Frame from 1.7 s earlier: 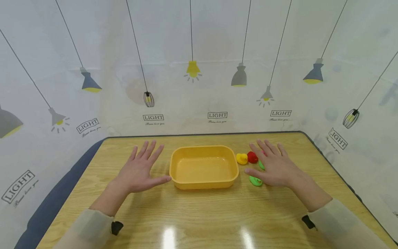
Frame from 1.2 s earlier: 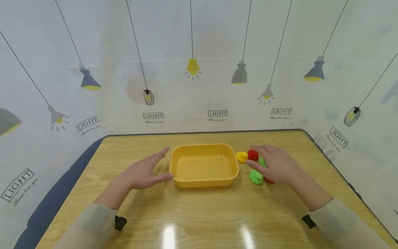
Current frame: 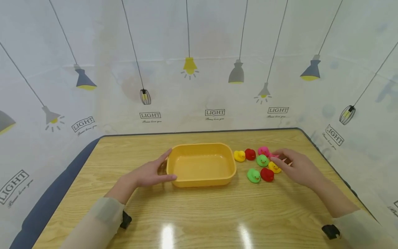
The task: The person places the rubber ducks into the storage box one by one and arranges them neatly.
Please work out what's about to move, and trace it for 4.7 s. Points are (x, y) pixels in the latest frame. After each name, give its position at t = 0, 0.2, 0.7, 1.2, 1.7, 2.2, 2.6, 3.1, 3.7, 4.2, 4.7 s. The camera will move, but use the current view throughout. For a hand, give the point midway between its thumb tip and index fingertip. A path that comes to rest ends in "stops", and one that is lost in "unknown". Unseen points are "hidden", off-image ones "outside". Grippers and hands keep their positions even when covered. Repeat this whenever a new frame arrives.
red rubber duck: (267, 175) (267, 175) (267, 175) (267, 175) (267, 175) (258, 164) (236, 157) (210, 155) (189, 155) (182, 157) (182, 161)
right hand: (267, 156) (271, 162) (268, 173) (266, 173) (266, 173) (258, 164) (238, 157) (212, 154) (190, 153) (184, 155) (184, 160)

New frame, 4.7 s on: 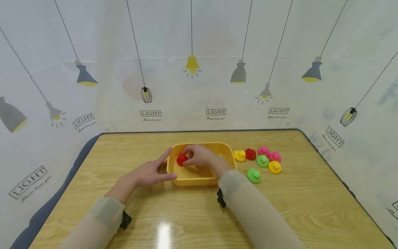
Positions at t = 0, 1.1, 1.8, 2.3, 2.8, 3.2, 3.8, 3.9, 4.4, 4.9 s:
right hand: (184, 159) (183, 158) (184, 158) (184, 158) (197, 151) (222, 149) (256, 155) (261, 156) (275, 161) (274, 162)

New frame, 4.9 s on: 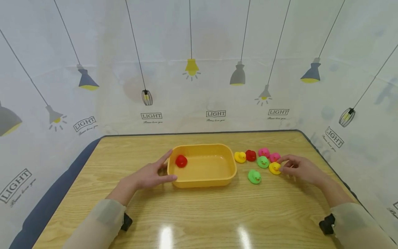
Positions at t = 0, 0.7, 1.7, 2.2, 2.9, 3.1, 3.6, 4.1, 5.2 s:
yellow rubber duck: (275, 168) (275, 169) (275, 168) (262, 161) (233, 155) (224, 154) (207, 156) (199, 158) (194, 161)
right hand: (274, 163) (274, 166) (273, 165) (261, 158) (233, 154) (225, 153) (209, 154) (200, 156) (196, 159)

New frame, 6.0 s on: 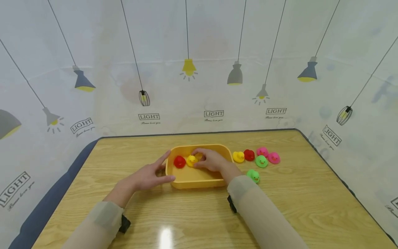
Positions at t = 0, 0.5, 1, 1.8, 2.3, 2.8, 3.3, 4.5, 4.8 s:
right hand: (193, 159) (193, 159) (193, 159) (196, 153) (212, 152) (232, 158) (251, 167) (253, 174) (252, 174)

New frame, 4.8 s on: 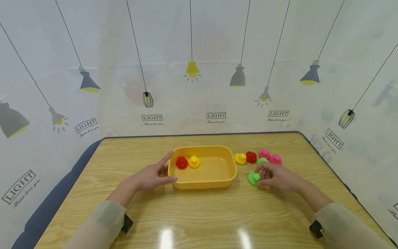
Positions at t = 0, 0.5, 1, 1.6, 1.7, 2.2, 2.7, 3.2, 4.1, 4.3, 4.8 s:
green rubber duck: (254, 178) (248, 169) (233, 158) (212, 154) (209, 154) (208, 156) (207, 161) stops
right hand: (253, 176) (248, 167) (234, 158) (213, 153) (211, 154) (208, 154) (207, 159) stops

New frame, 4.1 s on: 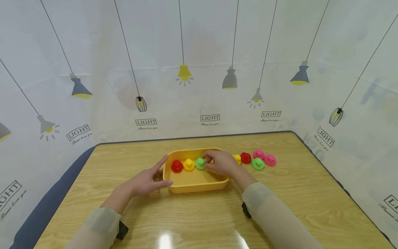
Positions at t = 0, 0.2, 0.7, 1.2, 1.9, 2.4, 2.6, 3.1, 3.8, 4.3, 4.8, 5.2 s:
right hand: (203, 161) (203, 162) (203, 161) (203, 160) (221, 152) (250, 160) (259, 162) (273, 163) (273, 156) (269, 157) stops

